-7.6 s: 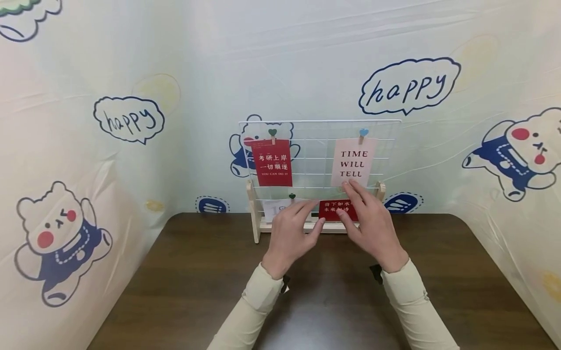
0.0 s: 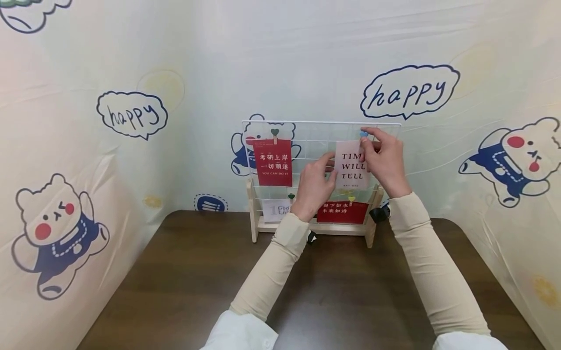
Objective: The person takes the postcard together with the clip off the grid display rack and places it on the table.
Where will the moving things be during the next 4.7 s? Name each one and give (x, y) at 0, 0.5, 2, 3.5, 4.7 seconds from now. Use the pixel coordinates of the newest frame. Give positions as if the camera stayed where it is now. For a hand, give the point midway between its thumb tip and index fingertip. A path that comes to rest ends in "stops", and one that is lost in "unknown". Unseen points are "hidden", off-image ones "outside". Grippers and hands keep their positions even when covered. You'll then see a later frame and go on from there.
pink TIME WILL TELL postcard: (354, 165) (354, 166) (350, 166) (346, 177) (338, 187)
blue heart wooden clip: (364, 136) (364, 136) (372, 133) (385, 165) (388, 184)
left hand: (330, 162) (330, 162) (326, 158) (322, 167) (315, 178)
right hand: (353, 132) (353, 133) (363, 130) (378, 162) (380, 182)

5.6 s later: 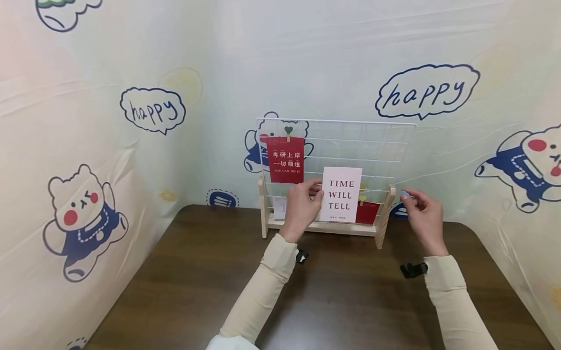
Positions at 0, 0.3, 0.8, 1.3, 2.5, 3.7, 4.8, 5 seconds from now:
pink TIME WILL TELL postcard: (340, 194) (335, 198) (328, 202) (323, 206) (312, 217) (303, 230) (288, 242) (286, 243)
blue heart wooden clip: (404, 197) (404, 201) (403, 206) (402, 211) (396, 221) (391, 240) stops
left hand: (316, 186) (310, 188) (303, 192) (299, 196) (289, 207) (281, 219) (267, 233) (265, 234)
right hand: (395, 194) (395, 198) (395, 204) (395, 208) (389, 219) (386, 240) stops

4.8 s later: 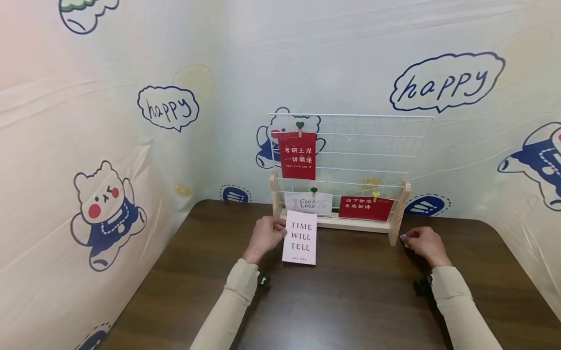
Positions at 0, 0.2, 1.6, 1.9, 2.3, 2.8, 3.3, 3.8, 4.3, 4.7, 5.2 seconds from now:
pink TIME WILL TELL postcard: (300, 237) (298, 239) (293, 249) stops
left hand: (278, 228) (277, 230) (270, 240) (269, 242) (268, 243) (268, 243) (269, 242) (268, 242) (268, 242) (268, 242) (268, 235)

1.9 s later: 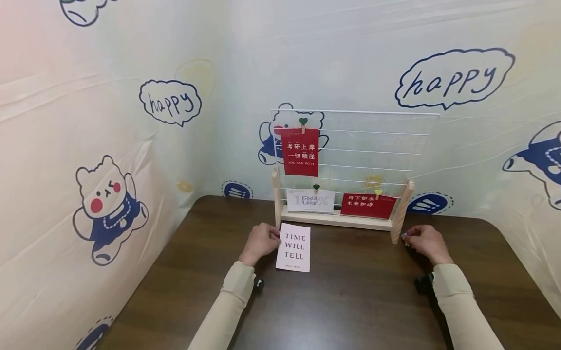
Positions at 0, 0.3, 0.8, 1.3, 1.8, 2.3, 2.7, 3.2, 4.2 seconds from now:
left hand: (271, 239) (270, 240) (270, 240) (271, 239) (269, 239) (269, 239) (269, 239) (269, 232) (270, 214)
right hand: (400, 239) (400, 239) (400, 239) (401, 239) (399, 238) (399, 237) (398, 237) (399, 235) (391, 221)

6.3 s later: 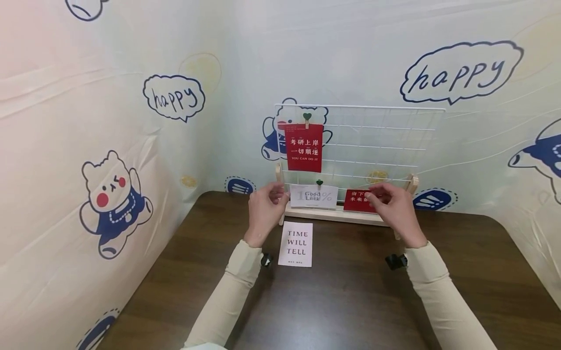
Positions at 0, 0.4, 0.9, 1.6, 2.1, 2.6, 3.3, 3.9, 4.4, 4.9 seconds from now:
left hand: (278, 189) (278, 185) (280, 178) (280, 169) (280, 167) (279, 163) (279, 157) (279, 154) stops
right hand: (359, 193) (354, 188) (342, 187) (332, 181) (325, 171) (320, 161) (317, 144) (313, 127) (307, 119) (305, 117)

